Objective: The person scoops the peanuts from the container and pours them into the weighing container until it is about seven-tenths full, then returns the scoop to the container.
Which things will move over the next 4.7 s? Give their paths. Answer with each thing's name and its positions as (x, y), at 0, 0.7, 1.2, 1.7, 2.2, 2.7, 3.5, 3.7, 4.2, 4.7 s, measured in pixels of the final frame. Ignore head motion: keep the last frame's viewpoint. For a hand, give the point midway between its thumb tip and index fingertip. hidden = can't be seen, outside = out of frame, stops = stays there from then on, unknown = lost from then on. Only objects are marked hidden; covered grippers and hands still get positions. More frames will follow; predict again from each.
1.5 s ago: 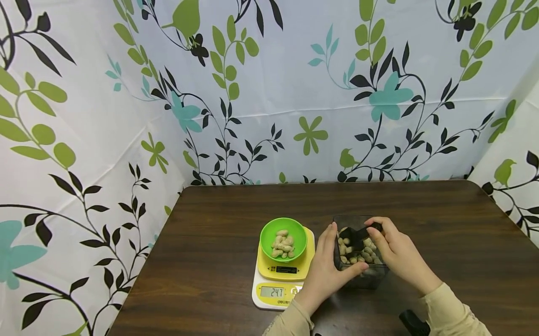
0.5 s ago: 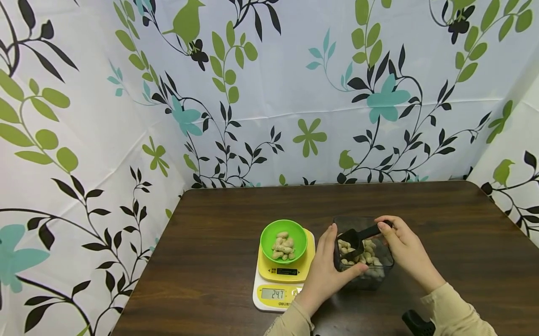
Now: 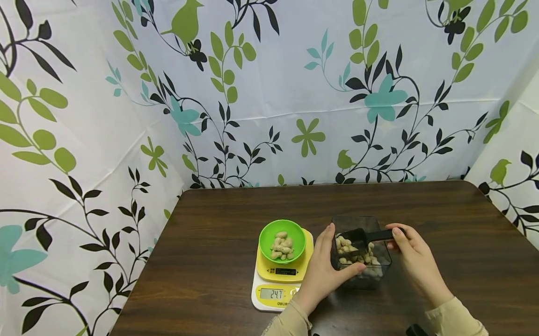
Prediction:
black plastic scoop: (362, 238) (366, 243) (367, 244) (369, 245) (369, 245) (365, 240) (371, 235) (372, 235) (373, 233) (365, 218)
scoopful of peanuts: (345, 245) (345, 246) (346, 246) (347, 245) (347, 243) (346, 241) (350, 235) (352, 234) (351, 232) (342, 218)
right hand: (383, 227) (392, 235) (395, 239) (396, 238) (398, 241) (393, 236) (398, 232) (400, 232) (401, 230) (394, 215)

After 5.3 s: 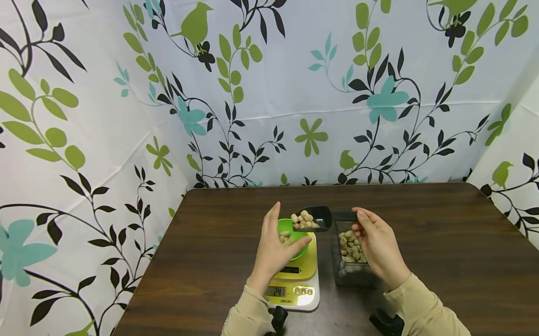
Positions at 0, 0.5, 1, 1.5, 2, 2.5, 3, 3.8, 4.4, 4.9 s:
black plastic scoop: (322, 218) (313, 222) (311, 223) (316, 224) (318, 222) (318, 219) (351, 207) (375, 220) (371, 230) (369, 233)
scoopful of peanuts: (303, 220) (297, 225) (299, 229) (295, 235) hidden hidden hidden hidden hidden hidden
left hand: (290, 218) (281, 230) stops
right hand: (349, 209) (338, 210) (333, 209) (329, 209) (337, 206) (341, 202) (379, 190) (398, 199) (377, 212) (378, 214)

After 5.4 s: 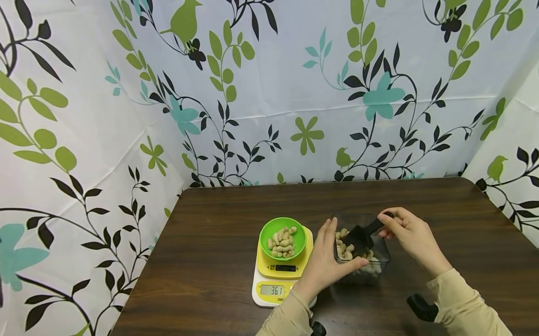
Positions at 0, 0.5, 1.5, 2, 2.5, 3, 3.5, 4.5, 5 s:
black plastic scoop: (362, 236) (365, 240) (363, 241) (361, 240) (364, 238) (369, 238) (373, 237) (377, 235) (369, 225)
scoopful of peanuts: hidden hidden hidden hidden (347, 243) (349, 241) (353, 239) (357, 236) (349, 227)
right hand: (373, 216) (376, 223) (380, 226) (378, 225) (385, 223) (396, 225) (400, 227) (403, 226) (397, 215)

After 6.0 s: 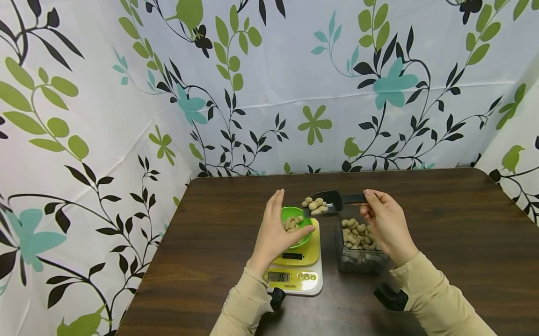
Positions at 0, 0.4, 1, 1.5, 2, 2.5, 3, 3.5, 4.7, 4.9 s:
black plastic scoop: (332, 203) (321, 207) (317, 211) (322, 211) (324, 210) (345, 201) (370, 203) (377, 216) (367, 228) (367, 228)
scoopful of peanuts: (314, 205) (306, 209) (303, 216) (294, 224) hidden hidden hidden hidden hidden hidden
left hand: (294, 206) (283, 213) (286, 223) (286, 223) (286, 220) (303, 212) (331, 219) (347, 226) stops
right hand: (360, 191) (347, 194) (335, 198) (339, 194) (345, 193) (371, 184) (401, 188) (396, 199) (381, 214) (380, 212)

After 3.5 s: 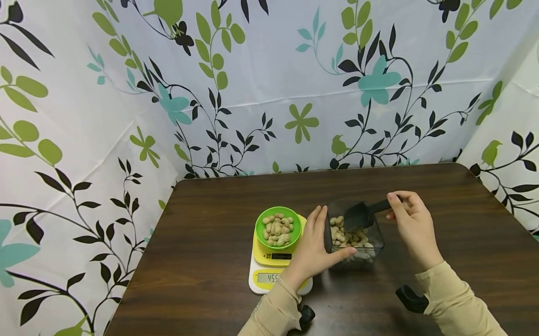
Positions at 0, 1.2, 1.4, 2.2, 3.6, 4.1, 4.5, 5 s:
black plastic scoop: (364, 214) (354, 226) (354, 226) (351, 224) (364, 219) (358, 206) (334, 198) (326, 199)
single peanut in shell: hidden hidden hidden hidden (336, 227) (331, 214) (316, 254) (316, 254)
left hand: (334, 224) (335, 226) (336, 226) (335, 226) (333, 225) (313, 212) (283, 205) unknown
right hand: (382, 197) (367, 212) (366, 210) (366, 209) (390, 205) (387, 191) (362, 183) (352, 184)

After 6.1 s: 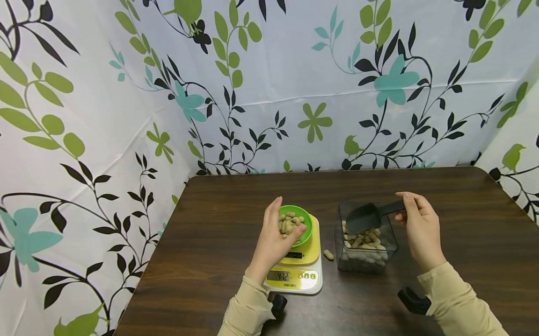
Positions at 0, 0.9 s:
left hand: (289, 210) (319, 215)

